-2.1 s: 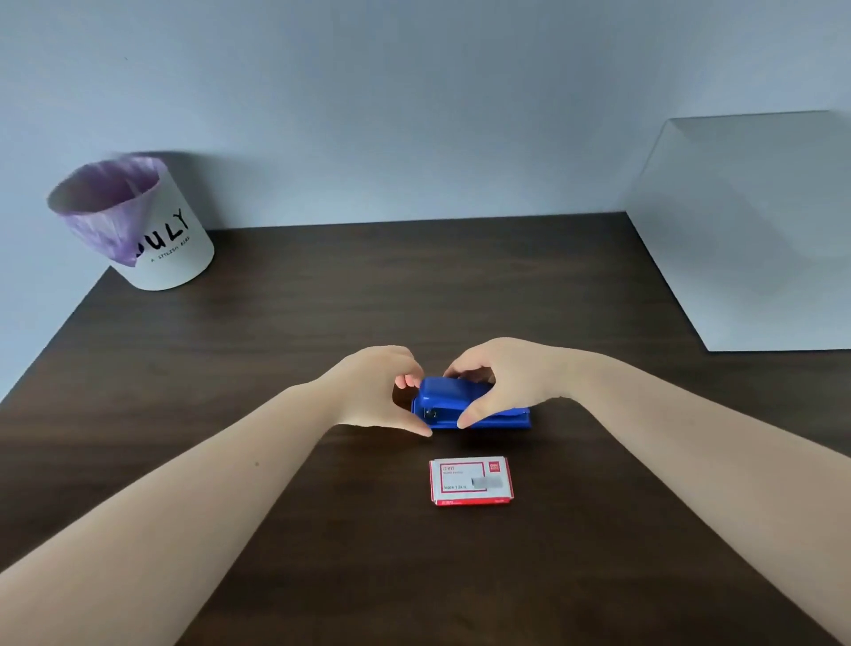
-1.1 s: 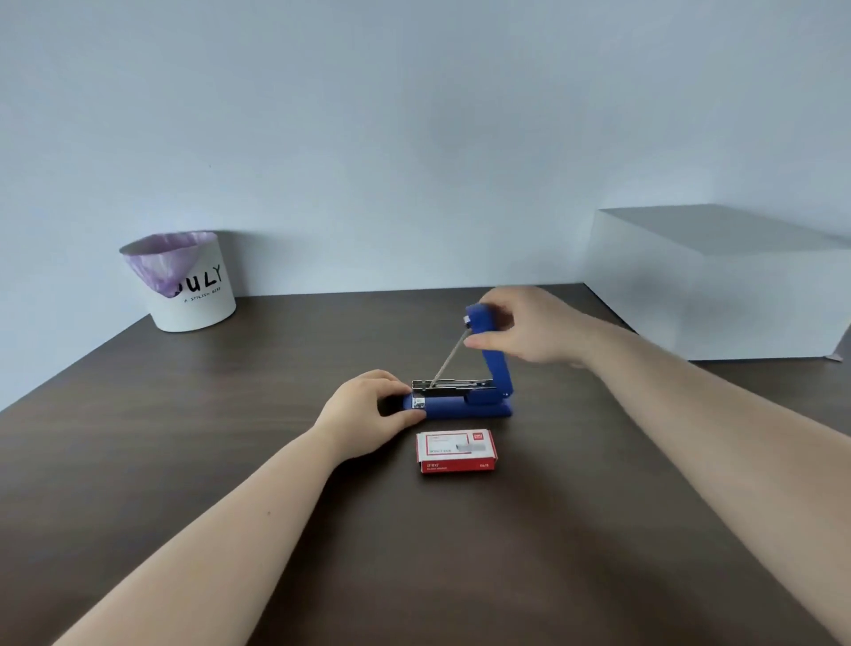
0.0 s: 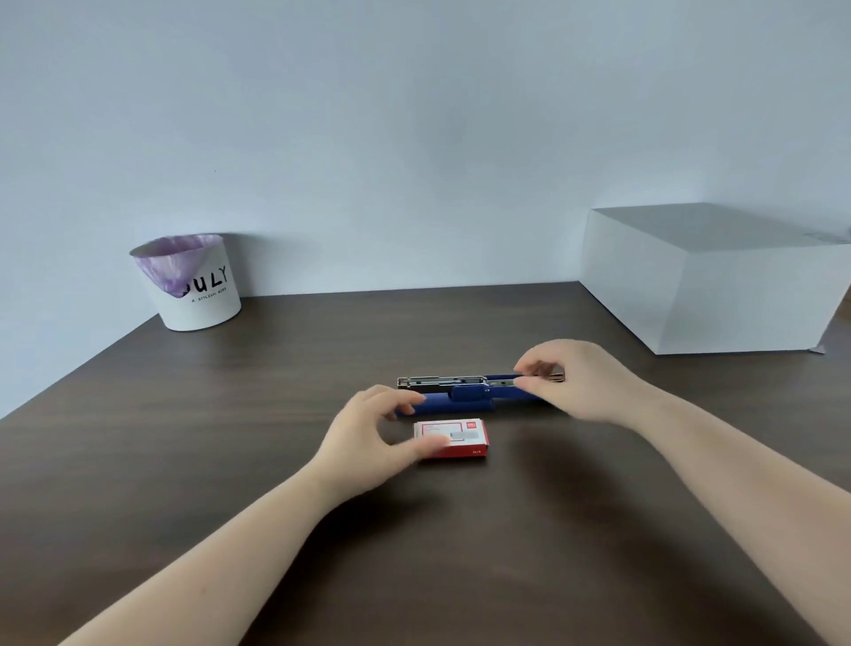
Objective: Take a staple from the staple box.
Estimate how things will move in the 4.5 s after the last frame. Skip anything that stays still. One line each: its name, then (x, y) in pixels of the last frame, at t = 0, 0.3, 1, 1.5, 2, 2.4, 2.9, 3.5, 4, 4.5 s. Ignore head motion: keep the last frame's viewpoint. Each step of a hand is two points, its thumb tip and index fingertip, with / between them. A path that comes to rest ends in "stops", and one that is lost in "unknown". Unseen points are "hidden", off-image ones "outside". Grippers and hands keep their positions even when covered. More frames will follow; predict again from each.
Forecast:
blue stapler: (472, 392) (483, 374) stops
red and white staple box: (452, 437) (451, 437) (443, 424) (440, 416) (453, 378) (452, 393) (447, 409) (439, 407) (427, 392) (431, 397)
small strip of silver staples: hidden hidden hidden hidden hidden hidden hidden (478, 406) (495, 391) hidden
left hand: (446, 444)/(430, 398) (459, 457)/(447, 419) (436, 447)/(433, 414) (434, 439)/(430, 404) (444, 391)/(441, 351) (442, 413)/(439, 373) (439, 427)/(439, 385) (429, 424)/(429, 387) (421, 413)/(412, 379) (421, 416)/(417, 381)
right hand: (516, 378)/(514, 373) (468, 412)/(464, 416) (487, 441)/(476, 410) (485, 423)/(484, 400) (498, 420)/(493, 386) (484, 418)/(479, 400) (479, 405)/(477, 418) (480, 405)/(479, 405) (495, 400)/(485, 389) (480, 397)/(485, 395)

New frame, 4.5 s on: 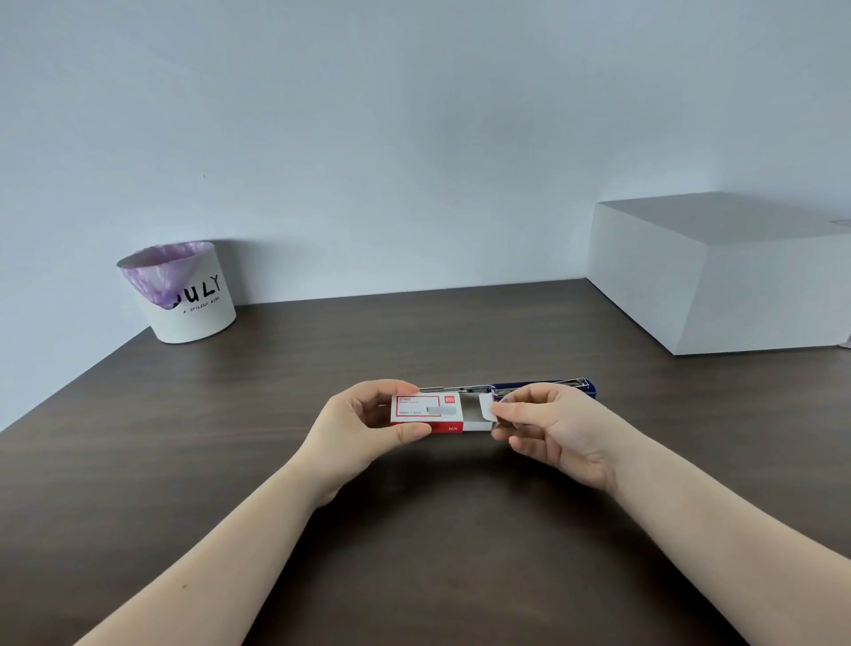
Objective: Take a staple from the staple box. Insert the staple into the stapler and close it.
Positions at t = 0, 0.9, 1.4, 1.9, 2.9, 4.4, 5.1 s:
blue stapler: (495, 389) (495, 389) (495, 389) (495, 389) (429, 404) (420, 408) (441, 410)
red and white staple box: (436, 412) (438, 422) (444, 449) stops
small strip of silver staples: hidden hidden (487, 412) (481, 380) (441, 388) hidden hidden
left hand: (425, 434)/(420, 395) (434, 447)/(427, 403) (449, 478)/(433, 431) (435, 440)/(427, 418) (417, 418)/(414, 399) (418, 419)/(407, 406) (414, 424)/(402, 410)
right hand: (489, 410)/(494, 408) (470, 420)/(475, 416) (481, 423)/(479, 403) (478, 385)/(470, 377) (445, 390)/(440, 382) (448, 386)/(422, 395) (500, 406)/(508, 394)

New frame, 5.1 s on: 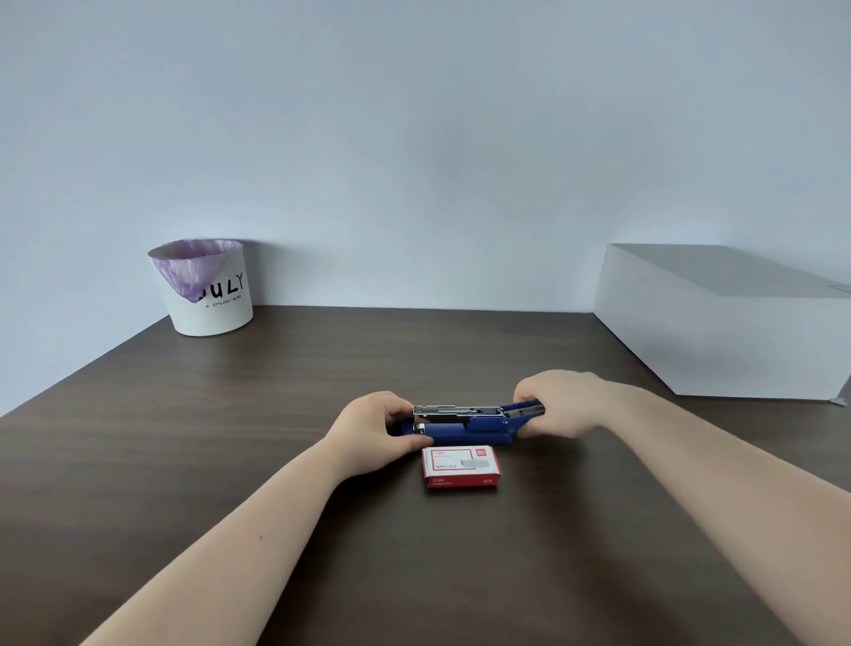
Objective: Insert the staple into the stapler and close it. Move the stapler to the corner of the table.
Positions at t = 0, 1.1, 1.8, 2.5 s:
blue stapler: (472, 425) (459, 414) (555, 345) (589, 314)
left hand: (432, 437)/(419, 422) (381, 412)/(401, 398) (493, 335)/(485, 349) (511, 327)/(502, 339)
right hand: (514, 427)/(521, 417) (469, 411)/(474, 400) (558, 342)/(571, 340) (592, 311)/(600, 312)

